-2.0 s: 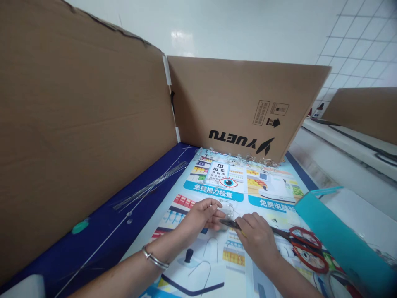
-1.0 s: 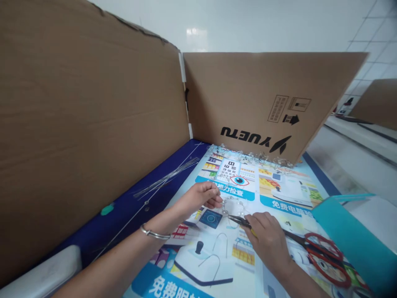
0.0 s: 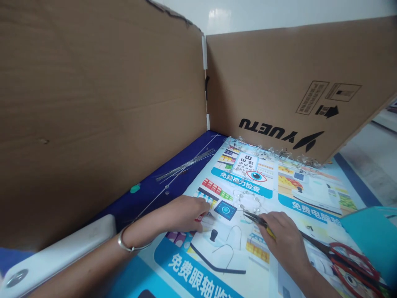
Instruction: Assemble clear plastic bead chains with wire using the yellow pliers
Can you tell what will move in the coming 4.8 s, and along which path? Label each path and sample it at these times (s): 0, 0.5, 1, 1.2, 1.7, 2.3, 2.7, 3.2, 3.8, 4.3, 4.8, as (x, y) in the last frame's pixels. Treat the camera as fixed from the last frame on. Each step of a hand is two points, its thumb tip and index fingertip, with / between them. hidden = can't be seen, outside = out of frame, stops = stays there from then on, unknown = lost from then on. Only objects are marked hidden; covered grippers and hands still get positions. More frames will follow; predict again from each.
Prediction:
yellow-handled pliers: (259, 221) (259, 222) (258, 223) (258, 223) (261, 221) (262, 224) (272, 216) (268, 217) (263, 219) (270, 214) (271, 214)
clear bead chain with wire: (249, 204) (249, 204) (249, 204) (249, 204) (249, 204) (249, 204) (251, 207) (251, 204) (254, 206) (257, 202) (259, 202)
left hand: (202, 228)/(204, 217) (204, 213)/(204, 216) (208, 199)/(209, 197) (209, 198)/(208, 195) (230, 218)/(229, 217) (235, 229)/(236, 227) (251, 193)/(254, 195) (252, 189)/(247, 192) (252, 203)/(251, 202) (256, 199)/(256, 202) (257, 200)/(256, 206)
right hand: (263, 225)/(261, 216) (262, 226)/(260, 218) (264, 227)/(260, 219) (264, 227)/(259, 219) (265, 226)/(262, 218) (266, 227)/(262, 221) (273, 220)/(273, 213) (271, 221)/(270, 214) (276, 225)/(268, 215) (285, 221)/(276, 210) (283, 220)/(277, 210)

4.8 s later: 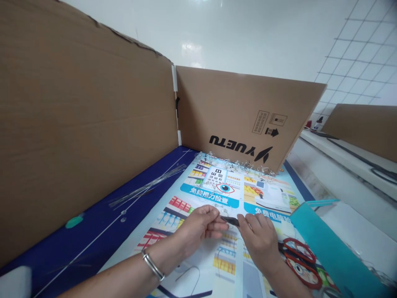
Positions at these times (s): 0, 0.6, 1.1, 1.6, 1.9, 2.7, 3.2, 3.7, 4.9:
yellow-handled pliers: (233, 221) (228, 227) (228, 227) (226, 229) (226, 230) (225, 231) (225, 232) (226, 240) (220, 234)
clear bead chain with wire: (225, 212) (222, 216) (222, 215) (222, 217) (223, 217) (223, 217) (223, 218) (224, 221) (224, 218)
left hand: (219, 209)/(220, 215) (216, 206)/(215, 211) (217, 207)/(214, 212) (218, 209)/(214, 215) (218, 211)/(215, 216) (218, 209)/(215, 214) (219, 209)/(216, 214) (221, 220)/(220, 225) (222, 215)/(222, 221)
right hand: (243, 225)/(238, 216) (241, 230)/(232, 222) (240, 229)/(233, 222) (239, 230)/(232, 223) (239, 231)/(232, 223) (237, 232)/(231, 224) (229, 238)/(230, 235) (232, 245)/(236, 248) (234, 237)/(227, 229)

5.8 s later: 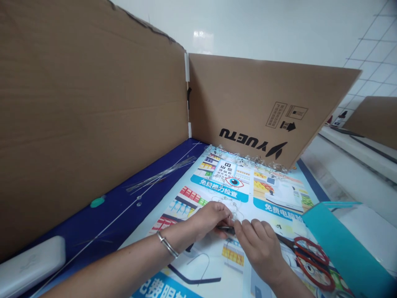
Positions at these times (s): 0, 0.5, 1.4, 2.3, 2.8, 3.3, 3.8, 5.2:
yellow-handled pliers: (230, 230) (230, 231) (229, 230) (231, 233) (235, 237) (235, 235) (237, 228) (246, 221)
left hand: (234, 211)/(233, 219) (234, 212)/(233, 221) (235, 213)/(234, 221) (233, 210)/(233, 220) (233, 216)/(234, 225) (233, 213)/(233, 221) (203, 193)/(202, 196) (225, 242)/(228, 243)
right hand: (242, 233)/(235, 223) (242, 233)/(235, 224) (242, 233)/(235, 224) (238, 236)/(236, 233) (237, 238)/(237, 243) (235, 237)/(233, 241) (239, 230)/(236, 224) (245, 224)/(242, 218)

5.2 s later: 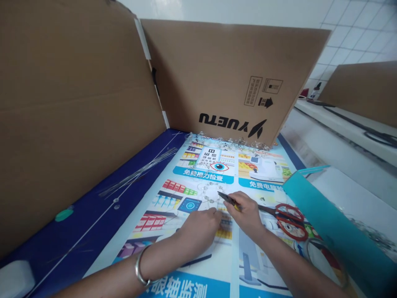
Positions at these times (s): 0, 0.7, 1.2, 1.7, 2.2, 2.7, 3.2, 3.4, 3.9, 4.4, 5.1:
yellow-handled pliers: (230, 200) (232, 200) (233, 200) (235, 200) (228, 203) (228, 203) (229, 204) (226, 204) stops
left hand: (213, 223)/(216, 223) (213, 222)/(217, 219) (212, 232)/(218, 226) (205, 216)/(212, 214) (211, 205)/(211, 207) (222, 209)/(223, 218) (209, 189)/(210, 197) (207, 187)/(210, 190) (209, 188)/(206, 191) (208, 190)/(201, 191) (212, 193)/(214, 197)
right hand: (229, 203)/(226, 199) (229, 203)/(227, 200) (230, 202)/(227, 201) (230, 202)/(228, 200) (222, 207)/(221, 208) (221, 208)/(223, 207) (231, 206)/(228, 202) (233, 204)/(230, 199) (234, 205)/(228, 198) (233, 205)/(226, 199) (237, 203)/(228, 199)

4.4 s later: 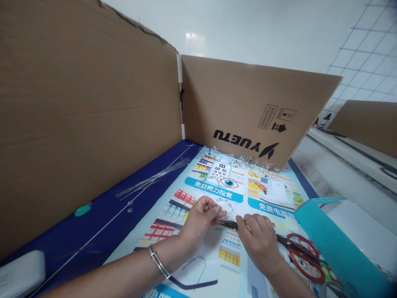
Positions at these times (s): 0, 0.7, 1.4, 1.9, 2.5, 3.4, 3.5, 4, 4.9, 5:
yellow-handled pliers: (231, 224) (235, 224) (233, 226) (232, 228) (231, 228) (231, 228) (232, 230) (234, 237) (237, 234) (237, 232)
left hand: (222, 206)/(215, 207) (226, 211)/(227, 214) (224, 210)/(222, 213) (224, 209)/(221, 213) (225, 211)/(221, 214) (225, 209)/(221, 213) (225, 211)/(222, 214) (226, 221)/(227, 225) (226, 210)/(227, 217) (225, 209)/(227, 216)
right hand: (243, 227)/(237, 218) (249, 225)/(240, 219) (247, 227)/(238, 219) (245, 229)/(238, 221) (245, 230)/(238, 221) (241, 230)/(239, 232) (240, 233)/(240, 236) (243, 242)/(244, 246) (240, 236)/(242, 239) (240, 235)/(242, 238)

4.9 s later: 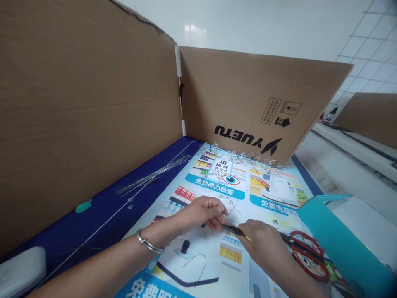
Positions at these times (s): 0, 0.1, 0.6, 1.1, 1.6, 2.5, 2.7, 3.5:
yellow-handled pliers: (238, 232) (239, 230) (236, 222) (223, 235) stops
left hand: (227, 208)/(228, 215) (226, 207)/(228, 214) (225, 210)/(225, 219) (227, 219)/(225, 232) (226, 221)/(226, 233) (227, 216)/(226, 227) (225, 213)/(226, 222) (223, 210)/(225, 218)
right hand: (242, 234)/(243, 237) (242, 233)/(243, 236) (244, 224)/(241, 216) (237, 235)/(229, 225) (236, 236)/(229, 226) (236, 234)/(229, 226) (236, 233)/(229, 226) (230, 240)/(230, 237)

